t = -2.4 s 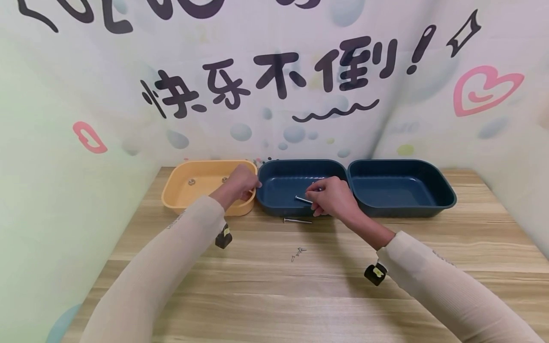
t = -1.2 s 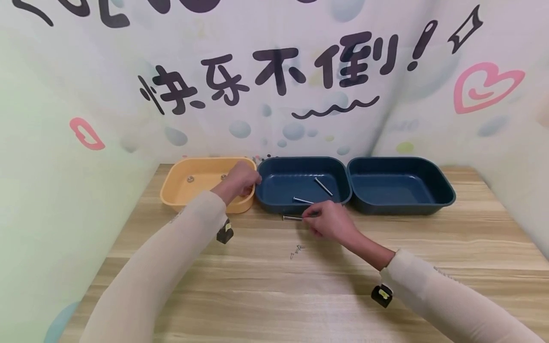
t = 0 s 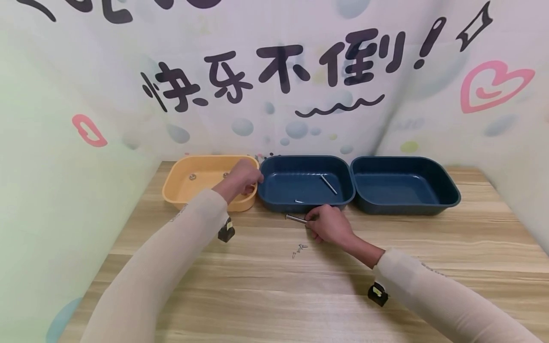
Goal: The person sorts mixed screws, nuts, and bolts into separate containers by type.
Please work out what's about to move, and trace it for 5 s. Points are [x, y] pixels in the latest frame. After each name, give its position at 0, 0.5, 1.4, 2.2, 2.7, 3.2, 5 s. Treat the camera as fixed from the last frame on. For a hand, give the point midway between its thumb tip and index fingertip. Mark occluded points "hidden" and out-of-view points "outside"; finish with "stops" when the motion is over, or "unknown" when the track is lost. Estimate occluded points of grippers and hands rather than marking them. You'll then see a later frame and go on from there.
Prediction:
long silver bolt: [298, 219] [297, 223] [298, 196] [308, 200] [312, 197] stops
left hand: [257, 179] [258, 180] [258, 180] [258, 180] [258, 176] [257, 168] [293, 249]
right hand: [304, 224] [305, 226] [305, 199] [312, 185] [316, 180] [335, 166] [441, 180]

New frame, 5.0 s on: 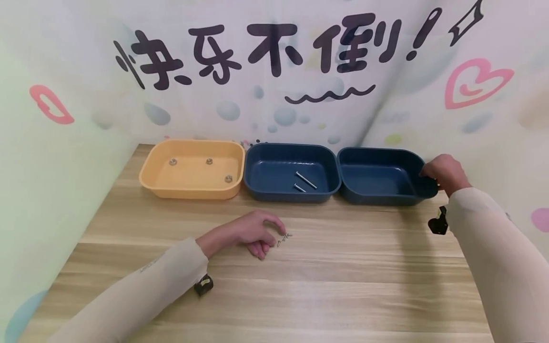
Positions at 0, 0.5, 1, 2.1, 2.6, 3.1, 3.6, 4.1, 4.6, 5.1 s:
small silver screw: [279, 243] [281, 240] [280, 241] [305, 210] [326, 192] [346, 183] [357, 185] [368, 186] stops
left hand: [279, 240] [280, 244] [278, 244] [305, 212] [324, 191] [345, 181] [354, 179] [346, 180] [345, 183] [342, 198]

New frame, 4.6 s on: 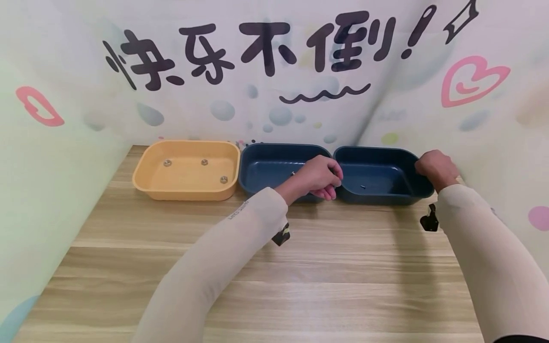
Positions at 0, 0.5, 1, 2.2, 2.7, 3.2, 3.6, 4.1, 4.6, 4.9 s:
small silver screw: [286, 236] [286, 236] [286, 236] [287, 237] [287, 237] [293, 230] [312, 212] [335, 185] [351, 179] [355, 177]
left hand: [340, 183] [337, 199] [313, 219] [288, 237] [289, 237] [293, 228] [312, 213] [335, 185] [350, 177] [353, 176]

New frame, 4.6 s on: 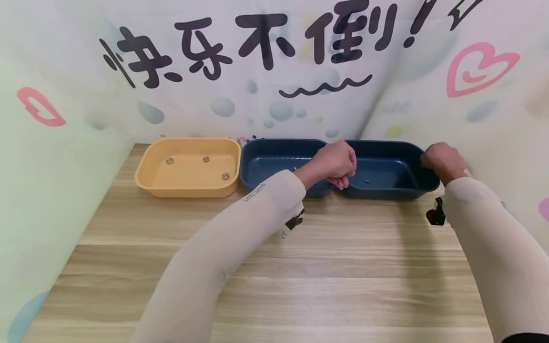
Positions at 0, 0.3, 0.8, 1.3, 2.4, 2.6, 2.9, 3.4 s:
small silver screw: [353, 173] [358, 171] [363, 173] [368, 175] stops
left hand: [352, 172] [355, 170] [351, 171] [346, 173] [312, 205] [299, 216] [291, 222] [287, 232]

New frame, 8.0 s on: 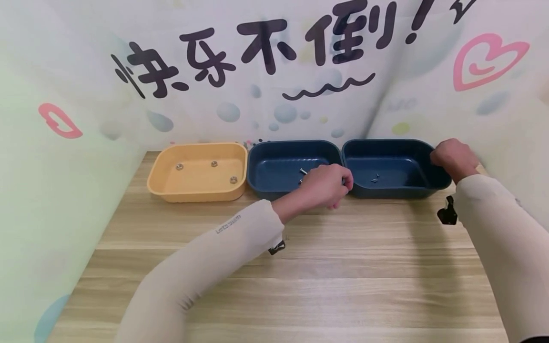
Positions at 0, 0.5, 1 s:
left hand: [345, 190] [319, 206] [294, 223]

